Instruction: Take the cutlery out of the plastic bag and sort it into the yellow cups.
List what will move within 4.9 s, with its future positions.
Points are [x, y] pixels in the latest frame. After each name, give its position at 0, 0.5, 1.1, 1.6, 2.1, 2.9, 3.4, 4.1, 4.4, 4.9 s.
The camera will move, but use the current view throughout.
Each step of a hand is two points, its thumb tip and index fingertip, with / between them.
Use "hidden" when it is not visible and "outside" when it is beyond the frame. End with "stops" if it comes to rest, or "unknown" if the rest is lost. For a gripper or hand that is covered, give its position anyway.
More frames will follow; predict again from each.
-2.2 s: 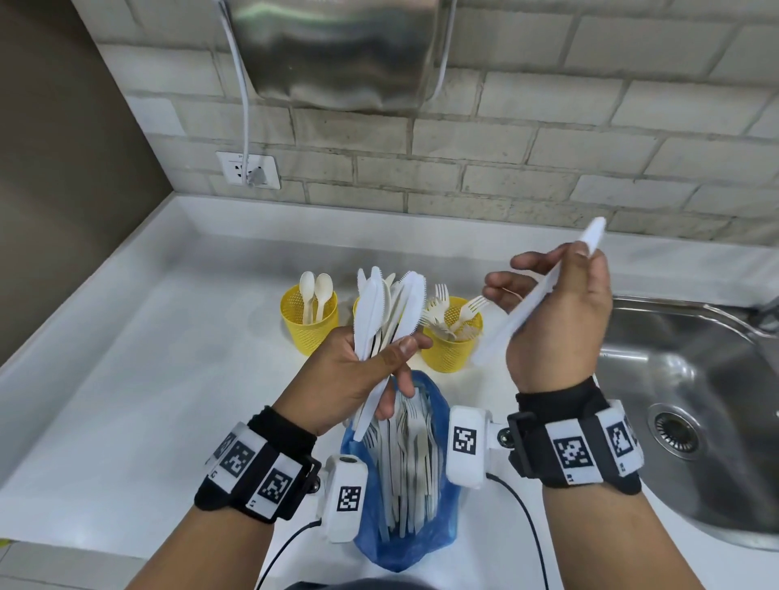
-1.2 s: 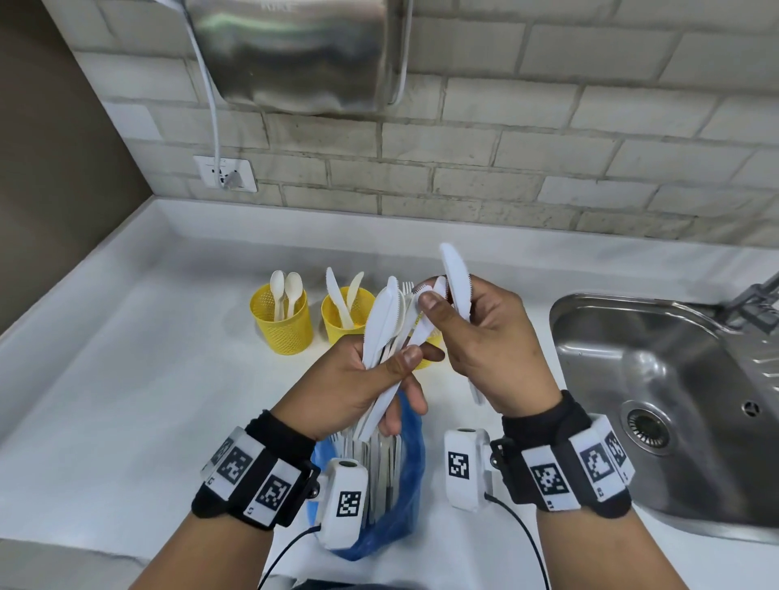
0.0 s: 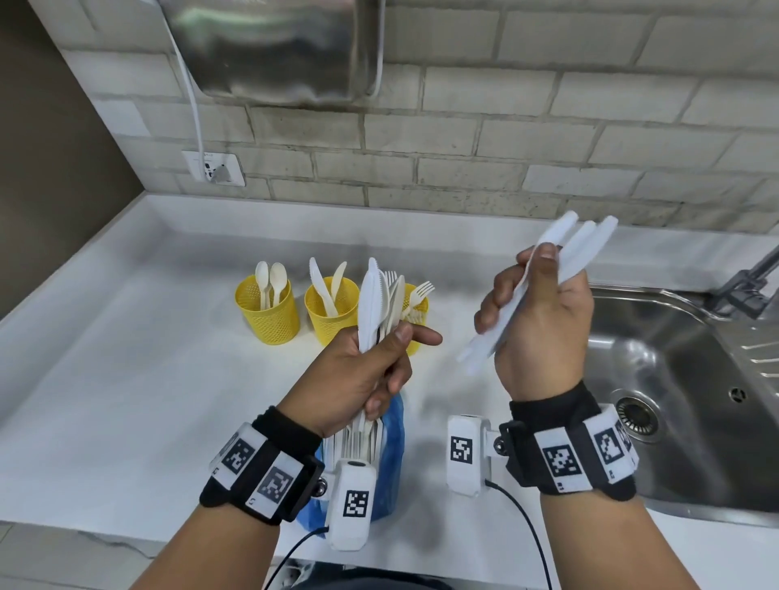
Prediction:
bunch of white plastic knives: [539, 286] [479, 289] [499, 279] [477, 312] [479, 326] [470, 324] [472, 318] [522, 324] [540, 293] [493, 301]
small bunch of white plastic cutlery, mostly spoons: [374, 335] [379, 338] [393, 327] [392, 334] [389, 341] [379, 334] [374, 339] [380, 309] [384, 299] [392, 320]
left hand: [404, 324]/[435, 339] [414, 329]/[444, 349] [421, 314]/[452, 335] [419, 321]/[421, 346] [414, 332]/[414, 361] [404, 322]/[426, 363] [399, 330]/[425, 340] [381, 316]/[386, 304] [377, 312]/[381, 284] [405, 327]/[409, 306]
right hand: [549, 248]/[522, 265] [428, 276]/[425, 283] [445, 283]/[444, 276] [427, 303]/[435, 323] [432, 314]/[437, 329] [422, 303]/[424, 316] [429, 300]/[436, 324] [539, 275]/[526, 303] [557, 238]/[531, 270] [438, 285]/[438, 285]

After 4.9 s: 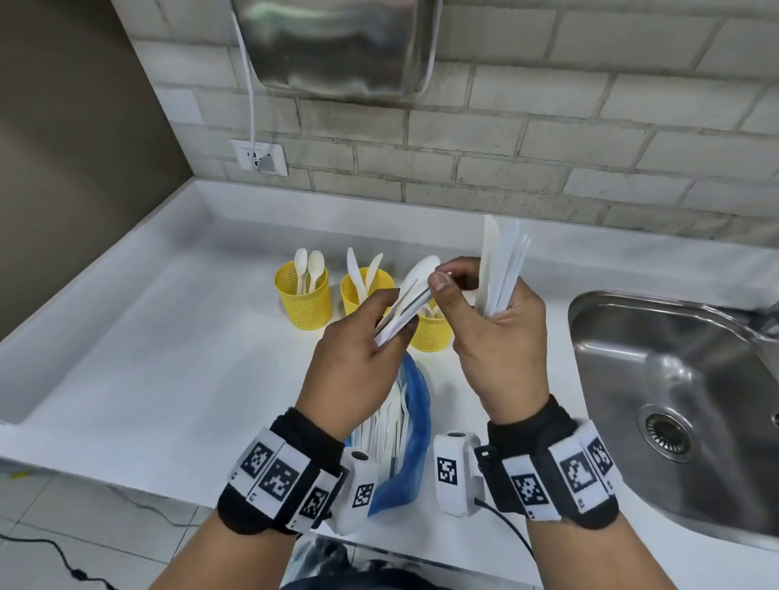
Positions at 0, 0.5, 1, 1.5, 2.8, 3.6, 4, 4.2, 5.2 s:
bunch of white plastic knives: [497, 292] [465, 294] [416, 297] [424, 305] [311, 276] [321, 267] [371, 288] [389, 287] [344, 267]
small bunch of white plastic cutlery, mostly spoons: [399, 310] [380, 307] [341, 303] [330, 314] [272, 275] [251, 293] [247, 303] [248, 315] [280, 318]
left hand: [411, 317]/[416, 297] [407, 312]/[407, 282] [365, 317]/[369, 282] [352, 343]/[343, 320] [251, 334]/[248, 266] [246, 332]/[234, 268] [251, 340]/[238, 285] [244, 330]/[266, 331] [292, 306]/[317, 304]
right hand: [443, 276]/[443, 276] [406, 293]/[417, 274] [362, 283]/[365, 297] [398, 275]/[373, 297] [271, 284]/[271, 283] [259, 276]/[271, 278] [343, 265]/[326, 281] [363, 256]/[357, 259] [296, 237]/[301, 277]

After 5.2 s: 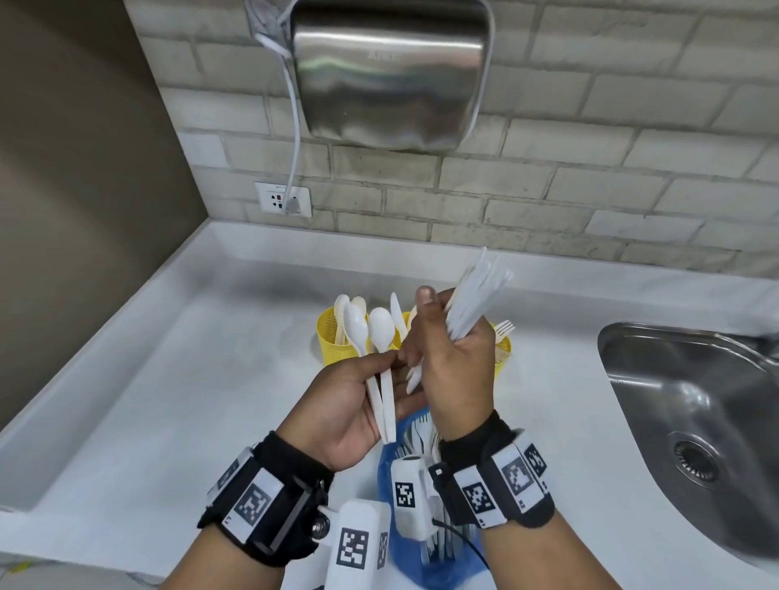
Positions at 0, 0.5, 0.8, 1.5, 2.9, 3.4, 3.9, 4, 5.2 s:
bunch of white plastic knives: [460, 316] [451, 317] [464, 302] [404, 318] stops
small bunch of white plastic cutlery, mostly spoons: [376, 365] [383, 348] [378, 347] [372, 355] [341, 314] stops
left hand: [401, 355]/[424, 352] [400, 373]/[390, 381] [375, 324]/[401, 332] [379, 364]/[380, 342] [342, 312]/[327, 276] [357, 341]/[322, 282] [357, 340]/[324, 283] [363, 337]/[325, 281] [368, 464]/[350, 478]
right hand: [427, 290]/[428, 329] [411, 316]/[410, 314] [420, 305]/[418, 313] [379, 327]/[373, 328] [393, 294]/[403, 271] [398, 351]/[401, 341] [402, 347]/[406, 349] [404, 345]/[408, 338] [425, 455]/[435, 474]

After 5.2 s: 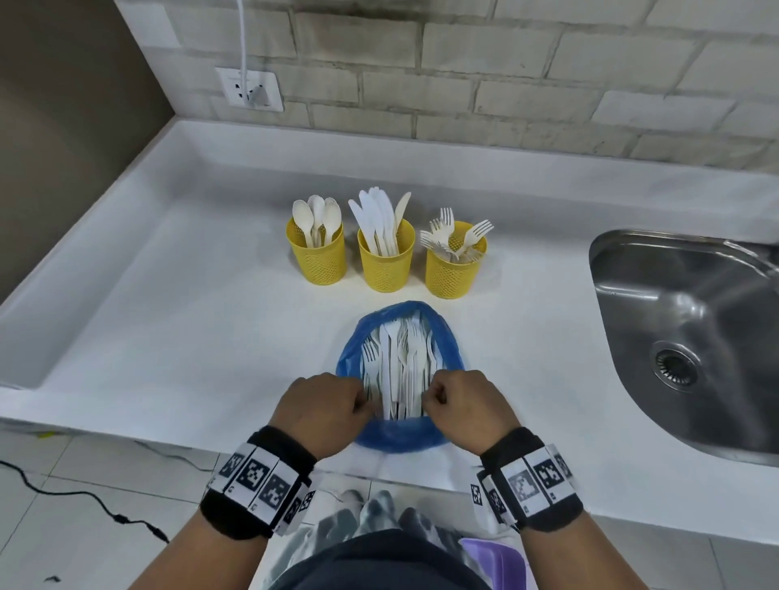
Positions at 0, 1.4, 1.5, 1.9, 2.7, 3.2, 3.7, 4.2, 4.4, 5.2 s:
large bunch of mixed white plastic cutlery: [396, 365] [396, 365] [396, 365] [396, 365] [402, 381] [399, 373] [405, 363] [395, 365] [391, 362] [398, 366]
left hand: [369, 397]/[351, 410] [431, 410]/[417, 411] [428, 414]/[415, 407] [417, 407]/[398, 386] [416, 404]/[407, 395] [433, 399]/[415, 392] [431, 390]/[422, 386] [436, 408]/[416, 380] [432, 400]/[413, 381] [450, 400]/[426, 381]
right hand: [428, 388]/[437, 406] [454, 408]/[472, 418] [449, 403]/[471, 412] [458, 392]/[476, 403] [451, 362]/[462, 388] [436, 375]/[452, 381] [457, 371]/[473, 391] [458, 383]/[452, 393] [477, 401]/[483, 409] [461, 407]/[467, 406]

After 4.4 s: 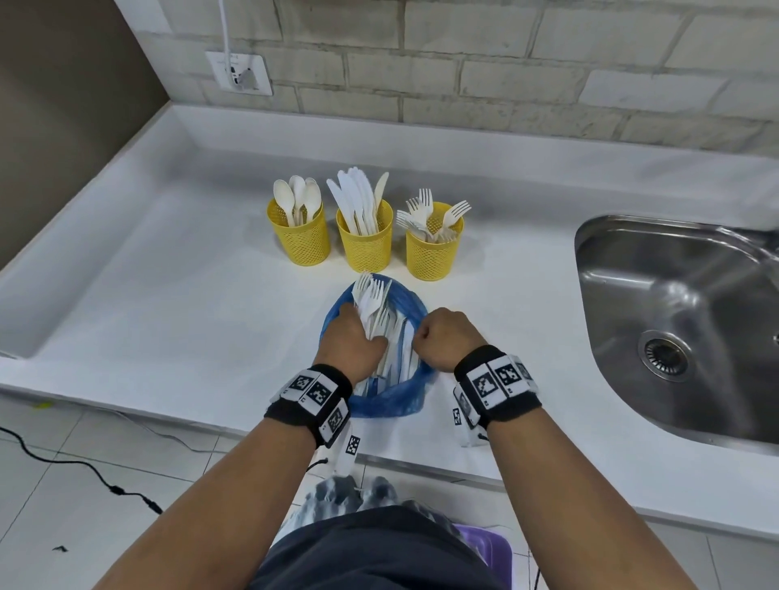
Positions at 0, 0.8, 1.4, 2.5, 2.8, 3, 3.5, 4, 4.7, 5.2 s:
large bunch of mixed white plastic cutlery: [371, 320] [380, 322] [376, 320] [362, 317] [372, 315] [372, 315] [385, 315] [371, 320] [380, 326] [385, 332]
left hand: [378, 336]/[364, 319] [395, 337]/[379, 321] [391, 333]/[382, 321] [376, 329]/[374, 301] [389, 325]/[379, 298] [389, 325]/[380, 300] [398, 323]/[384, 305] [385, 322]/[383, 315] [404, 338]/[409, 325] [397, 350]/[404, 333]
right hand: [420, 339]/[428, 347] [407, 345]/[416, 346] [409, 344]/[417, 349] [399, 339]/[410, 348] [396, 336]/[406, 344] [390, 332]/[404, 334] [413, 336]/[420, 336] [394, 331]/[397, 332] [396, 328]/[400, 329] [406, 334]/[400, 332]

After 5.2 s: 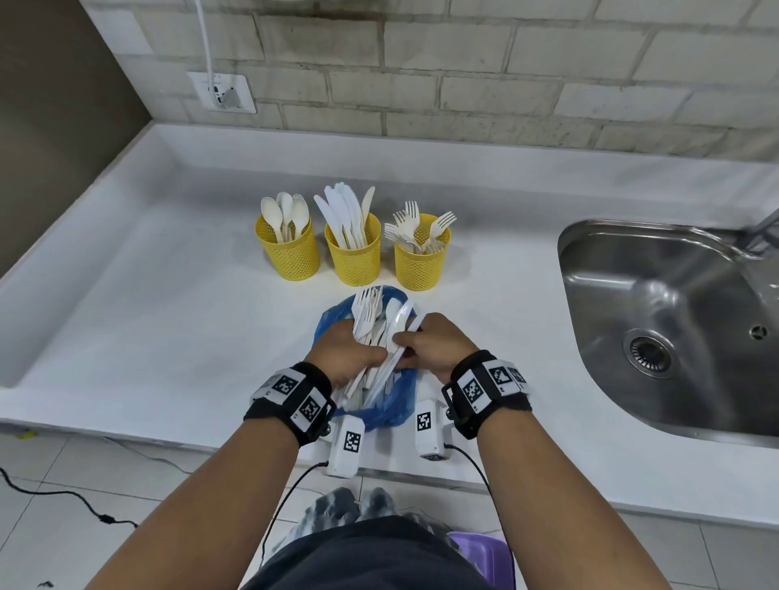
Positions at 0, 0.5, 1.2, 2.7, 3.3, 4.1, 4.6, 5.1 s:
large bunch of mixed white plastic cutlery: [371, 341] [381, 339] [381, 336] [361, 258] [356, 246] [335, 219] [339, 222] [318, 225]
left hand: [384, 359]/[391, 341] [388, 350]/[387, 327] [399, 347]/[398, 325] [390, 261]/[388, 250] [377, 262]/[367, 225] [348, 219]/[353, 197] [355, 232]/[354, 212] [336, 230]/[346, 221]
right hand: [393, 342]/[387, 340] [399, 329]/[396, 319] [410, 291]/[402, 285] [435, 191]/[409, 181] [346, 259]/[331, 241] [336, 218]/[323, 208] [342, 226]/[327, 209] [329, 227]/[316, 211]

